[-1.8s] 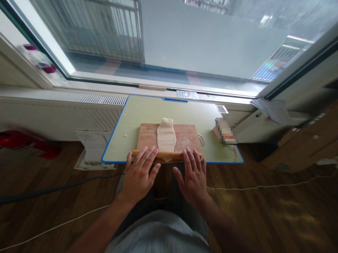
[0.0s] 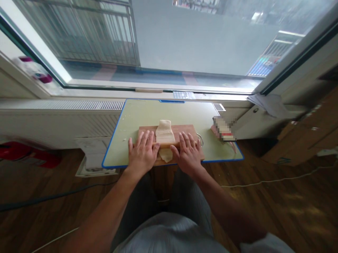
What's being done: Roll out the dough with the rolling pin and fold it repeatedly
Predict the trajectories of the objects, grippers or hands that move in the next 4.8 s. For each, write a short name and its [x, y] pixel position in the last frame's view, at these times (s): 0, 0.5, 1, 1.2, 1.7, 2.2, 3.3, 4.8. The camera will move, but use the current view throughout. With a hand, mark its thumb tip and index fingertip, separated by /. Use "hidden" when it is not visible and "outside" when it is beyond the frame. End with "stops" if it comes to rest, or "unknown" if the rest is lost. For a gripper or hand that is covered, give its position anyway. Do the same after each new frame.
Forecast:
wooden rolling pin: [165, 145] [165, 137] stops
left hand: [157, 143]/[153, 132] [158, 126]/[154, 121] [158, 125]/[154, 121] [158, 119]/[154, 118] [159, 127]/[155, 123] [158, 119]/[156, 118] [159, 123]/[156, 120] [159, 123]/[156, 120]
right hand: [173, 145]/[179, 133] [170, 127]/[177, 121] [172, 126]/[176, 123] [170, 120]/[175, 117] [173, 127]/[178, 123] [171, 120]/[176, 117] [171, 124]/[176, 122] [170, 125]/[175, 122]

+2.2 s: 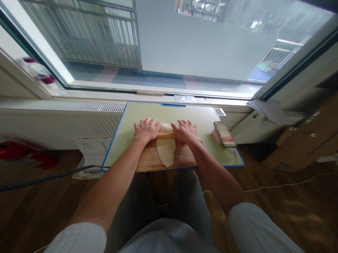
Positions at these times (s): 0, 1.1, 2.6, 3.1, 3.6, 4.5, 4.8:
right hand: [172, 123]/[177, 121] [173, 128]/[177, 125] [172, 129]/[176, 126] [170, 122]/[174, 120] [172, 131]/[178, 125] [169, 121]/[174, 121] [169, 121]/[174, 121]

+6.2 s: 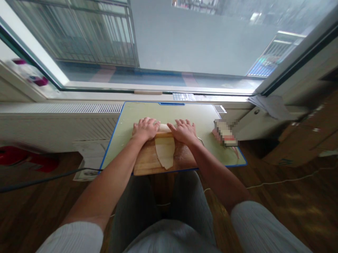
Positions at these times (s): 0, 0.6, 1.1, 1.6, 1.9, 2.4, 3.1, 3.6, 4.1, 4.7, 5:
wooden rolling pin: [164, 134] [165, 141] [166, 146] [164, 136] [165, 140] [165, 143] [165, 142] [166, 152] [165, 147] [164, 149] [165, 155]
left hand: [159, 122]/[156, 121] [159, 132]/[155, 128] [157, 145]/[155, 134] [158, 128]/[155, 123] [160, 135]/[157, 129] [159, 141]/[157, 132] [160, 137]/[157, 129] [158, 157]/[157, 145] [156, 130]/[153, 125] [158, 132]/[155, 129] [155, 143]/[153, 135]
right hand: [168, 123]/[175, 120] [171, 135]/[177, 129] [174, 148]/[179, 136] [170, 125]/[176, 119] [173, 134]/[177, 128] [174, 139]/[178, 130] [173, 137]/[178, 130] [176, 162]/[181, 149] [173, 133]/[176, 129] [173, 138]/[179, 129] [174, 150]/[179, 140]

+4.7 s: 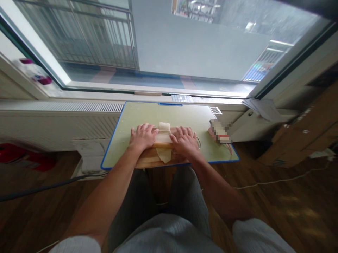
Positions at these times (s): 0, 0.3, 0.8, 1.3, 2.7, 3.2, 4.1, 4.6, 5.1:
wooden rolling pin: [163, 145] [163, 151] [163, 145] [164, 139] [164, 143] [164, 138] [165, 148] [164, 157] [164, 160]
left hand: [157, 130]/[155, 127] [154, 140]/[153, 132] [157, 131]/[154, 126] [156, 122]/[154, 121] [156, 130]/[153, 125] [154, 121]/[152, 121] [157, 138]/[155, 131] [155, 160]/[157, 151] [157, 164]/[157, 151]
right hand: [172, 135]/[177, 127] [172, 146]/[177, 137] [170, 136]/[176, 129] [172, 124]/[177, 122] [170, 133]/[175, 127] [172, 123]/[174, 121] [175, 140]/[176, 133] [177, 160]/[176, 152] [176, 163]/[176, 154]

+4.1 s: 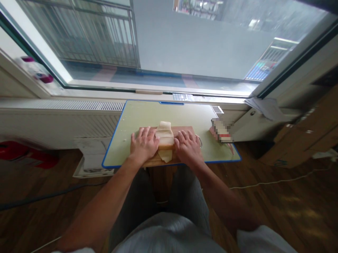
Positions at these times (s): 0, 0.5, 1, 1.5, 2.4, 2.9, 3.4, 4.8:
wooden rolling pin: [165, 147] [165, 156] [165, 159] [165, 152] [165, 151] [164, 154] [165, 158] [165, 145]
left hand: [157, 137]/[156, 130] [156, 159]/[158, 150] [157, 163]/[158, 150] [159, 146]/[158, 137] [157, 142]/[157, 132] [158, 150]/[156, 139] [158, 157]/[156, 143] [159, 135]/[157, 128]
right hand: [176, 139]/[177, 132] [178, 159]/[177, 151] [177, 163]/[176, 153] [175, 148]/[177, 140] [174, 146]/[178, 138] [173, 154]/[179, 143] [173, 164]/[179, 150] [173, 137]/[177, 132]

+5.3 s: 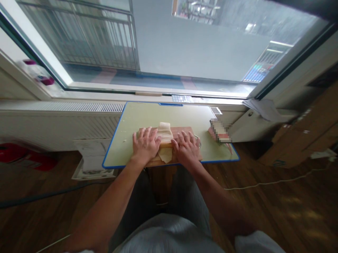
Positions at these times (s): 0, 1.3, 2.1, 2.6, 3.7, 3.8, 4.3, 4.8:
wooden rolling pin: [165, 145] [165, 141] [165, 141] [165, 140] [165, 135] [165, 137] [165, 150] [165, 140]
left hand: [160, 137]/[157, 130] [158, 135]/[156, 129] [159, 134]/[155, 128] [159, 134]/[156, 128] [160, 126]/[156, 120] [160, 129]/[157, 123] [157, 157]/[157, 144] [160, 136]/[157, 129]
right hand: [173, 140]/[178, 133] [173, 136]/[176, 132] [172, 136]/[176, 130] [172, 134]/[174, 132] [170, 127]/[174, 124] [171, 130]/[174, 126] [172, 159]/[177, 145] [170, 136]/[175, 130]

